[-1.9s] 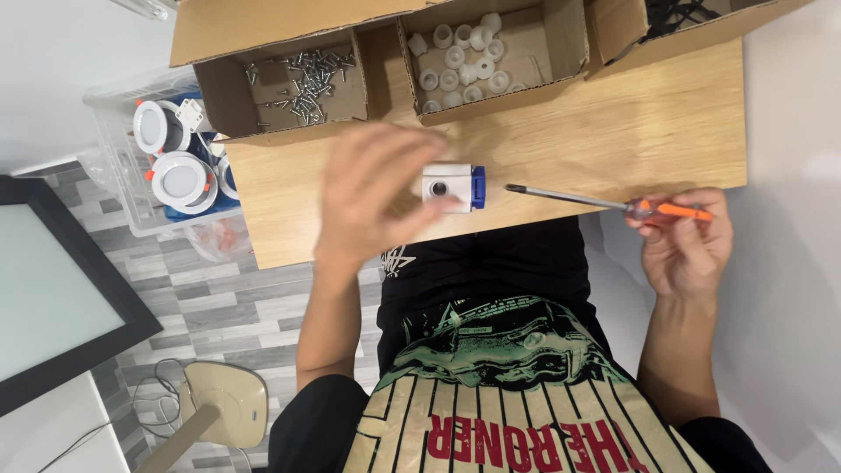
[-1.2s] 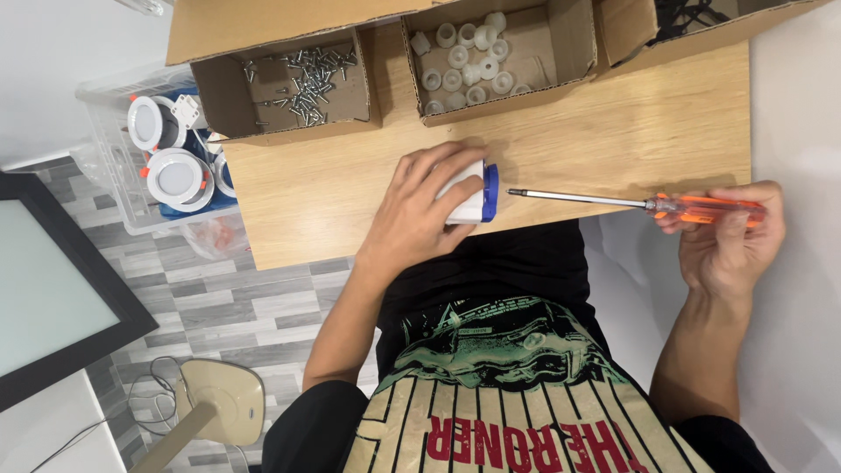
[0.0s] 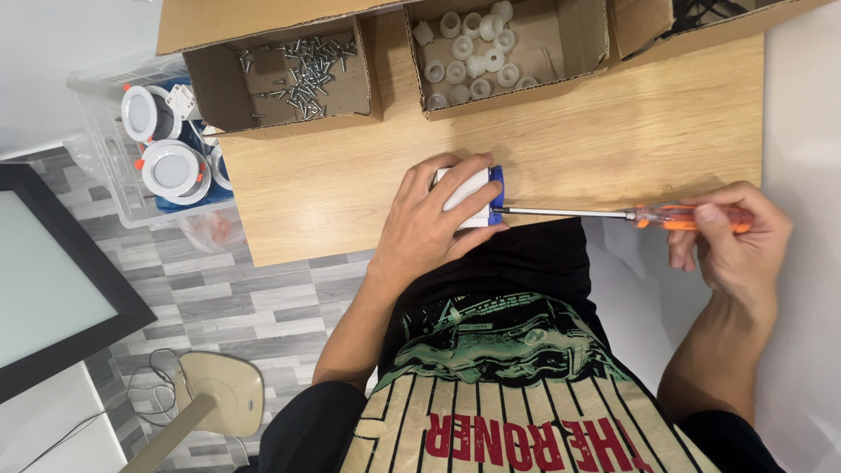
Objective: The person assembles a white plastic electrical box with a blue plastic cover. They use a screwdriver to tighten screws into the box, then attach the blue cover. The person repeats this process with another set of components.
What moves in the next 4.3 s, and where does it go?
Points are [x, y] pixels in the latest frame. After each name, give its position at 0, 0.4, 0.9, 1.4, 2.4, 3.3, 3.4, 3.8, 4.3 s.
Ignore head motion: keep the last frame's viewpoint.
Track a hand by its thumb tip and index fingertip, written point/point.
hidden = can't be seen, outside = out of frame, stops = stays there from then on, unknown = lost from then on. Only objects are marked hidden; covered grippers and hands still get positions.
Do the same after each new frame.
left hand: [508, 221]/[495, 188] [506, 220]/[495, 187] [506, 220]/[495, 187] [506, 219]/[495, 186] [488, 213]/[494, 185] stops
right hand: [703, 202]/[693, 210] [680, 230]/[701, 208] [672, 231]/[701, 204] [668, 232]/[692, 203] [680, 217]/[697, 201] [690, 206]/[682, 194] [683, 215]/[690, 199] [692, 209]/[681, 193] [686, 227]/[691, 195]

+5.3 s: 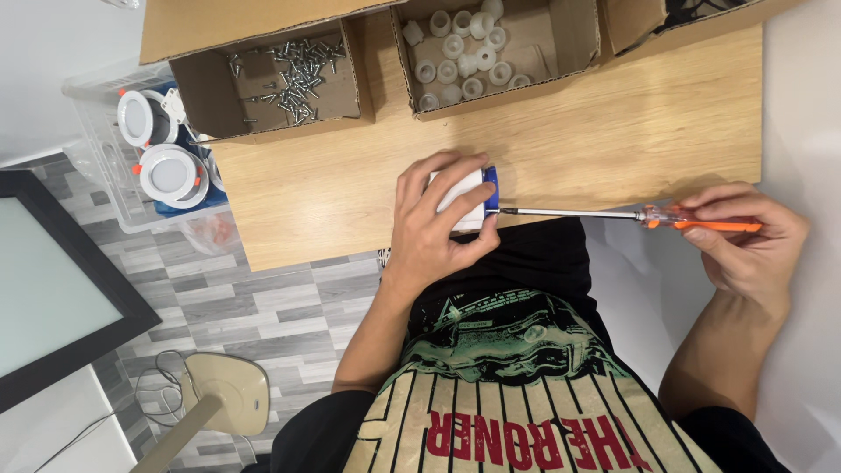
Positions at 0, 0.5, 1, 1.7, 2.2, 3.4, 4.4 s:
left hand: [496, 209]/[492, 193] [433, 199]/[430, 198] [374, 161]/[358, 159] [506, 211]/[488, 174] [510, 223]/[495, 200] [505, 222]/[501, 203] [505, 224]/[502, 203]
right hand: [685, 231]/[703, 214] [695, 231]/[711, 216] [707, 228]/[715, 206] [736, 220]/[722, 208] [731, 229]/[721, 210] [705, 213]/[692, 216] [678, 245]/[703, 213]

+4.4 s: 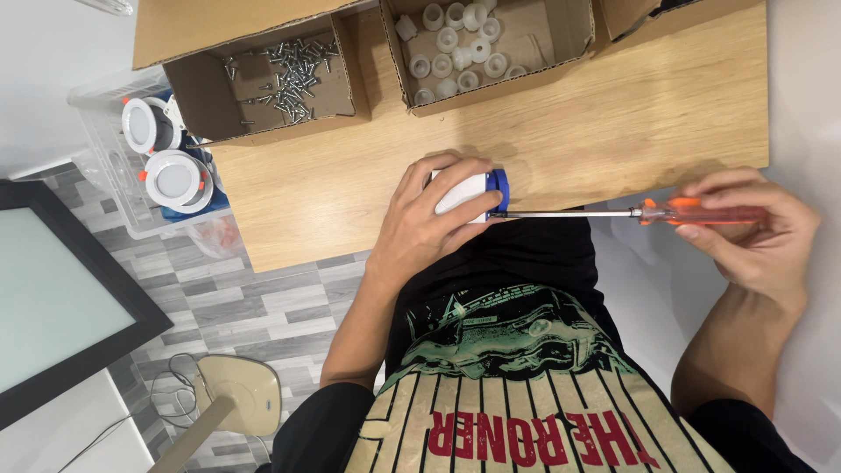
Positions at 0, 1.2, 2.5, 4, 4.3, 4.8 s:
orange-handled screwdriver: [640, 213] [637, 216] [638, 214] [641, 214] [648, 216] [658, 219]
left hand: [500, 216]/[497, 195] [500, 218]/[496, 198] [490, 215]/[493, 199] [485, 211]/[491, 201] [487, 212]/[488, 219] [489, 211]/[487, 224]
right hand: [680, 233]/[704, 200] [684, 230]/[692, 198] [691, 207]/[691, 193] [704, 210]/[699, 187] [694, 227]/[712, 213] [702, 240]/[725, 247]

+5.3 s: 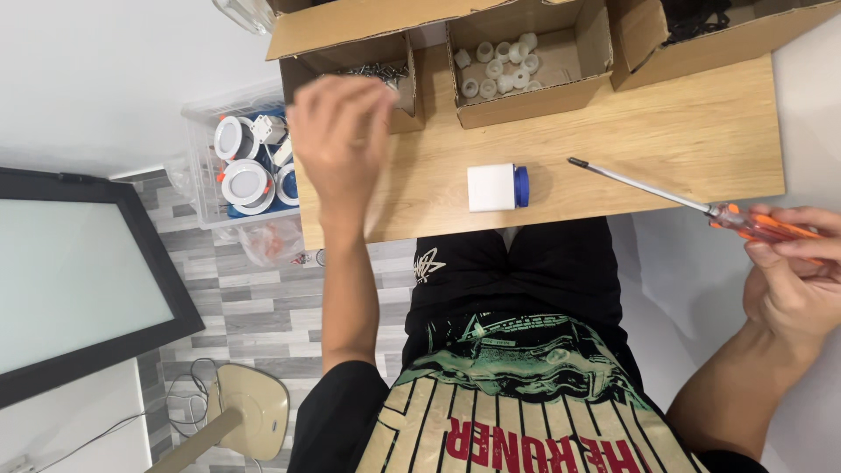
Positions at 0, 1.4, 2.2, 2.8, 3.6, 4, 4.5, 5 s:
orange-handled screwdriver: [711, 210] [672, 221] [658, 226] stops
left hand: [395, 94]/[388, 94] [530, 217]/[518, 194] [525, 214]/[524, 196] [524, 211]/[526, 195] [523, 211]/[526, 196] [522, 212]/[526, 196] [517, 212]/[522, 200] [513, 213]/[519, 201]
right hand: [754, 244]/[783, 256] [744, 222]/[759, 216] [732, 210]/[724, 221] [698, 246]/[720, 213] [708, 216]/[696, 211] [685, 244]/[706, 218] [692, 242]/[716, 222] [693, 232]/[711, 216]

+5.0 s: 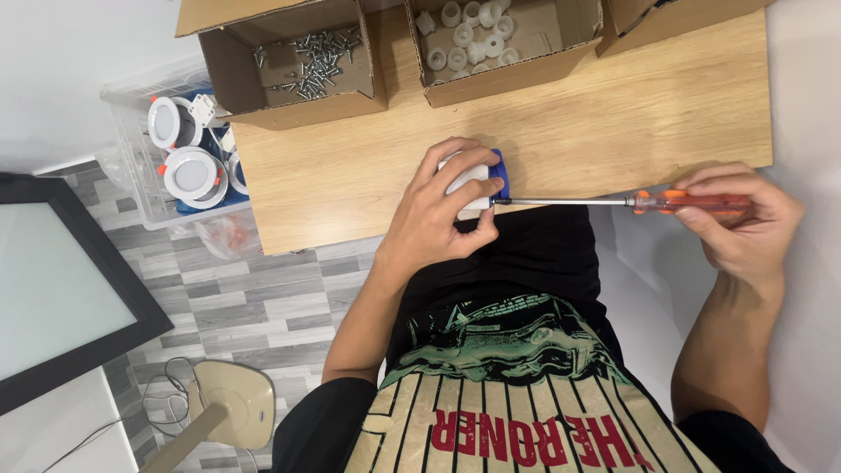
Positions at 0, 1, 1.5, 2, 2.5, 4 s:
orange-handled screwdriver: [635, 201] [635, 202] [646, 206] [671, 201] [689, 155] [604, 135]
blue socket cover with black insert: [499, 176] [499, 176] [498, 181] [496, 166] [501, 182] [466, 184]
left hand: [491, 204]/[497, 190] [488, 203]/[494, 191] [494, 202]/[496, 194] [509, 199]/[506, 196] [431, 140]/[441, 141] [481, 207]/[479, 143]
right hand: [677, 209]/[695, 191] [684, 199]/[691, 188] [688, 227]/[716, 218] [722, 224]/[746, 214] [732, 179]/[757, 174] [599, 157]/[614, 151]

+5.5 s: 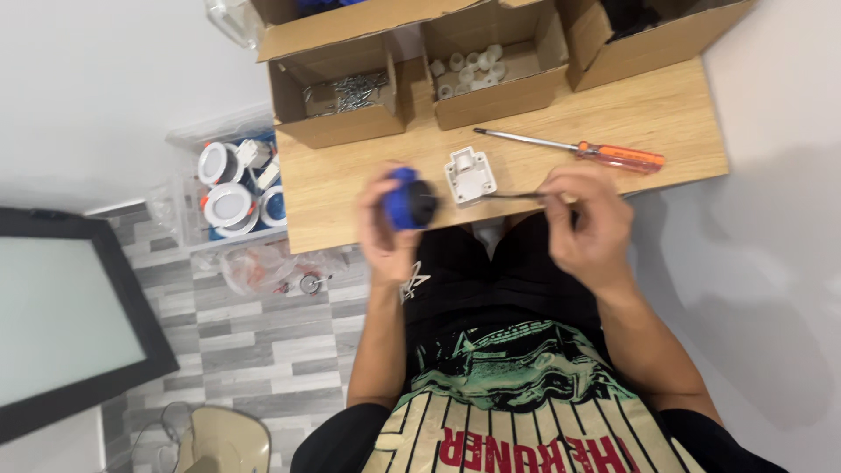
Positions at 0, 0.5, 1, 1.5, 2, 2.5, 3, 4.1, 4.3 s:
orange-handled screwdriver: [578, 148] [578, 148] [580, 147] [581, 180] [531, 269] [527, 270] [525, 282] [514, 265] [520, 284]
blue socket cover with black insert: [410, 201] [435, 210] [444, 216] [431, 226] [451, 212] [464, 214] [471, 218] stops
left hand: [420, 230]/[402, 179] [405, 226]/[408, 205] [445, 245]/[430, 173] [457, 235]/[429, 209] [476, 237]/[457, 183] [488, 227]/[472, 189] [495, 228]/[477, 198] [484, 218]/[468, 191] [489, 221]/[475, 192]
right hand: [544, 184]/[543, 189] outside [553, 146]/[561, 122] [577, 182]/[569, 171] [540, 282]/[523, 246] [533, 281]/[515, 258] [535, 286]/[514, 260] [523, 283]/[506, 256] [525, 289]/[504, 264]

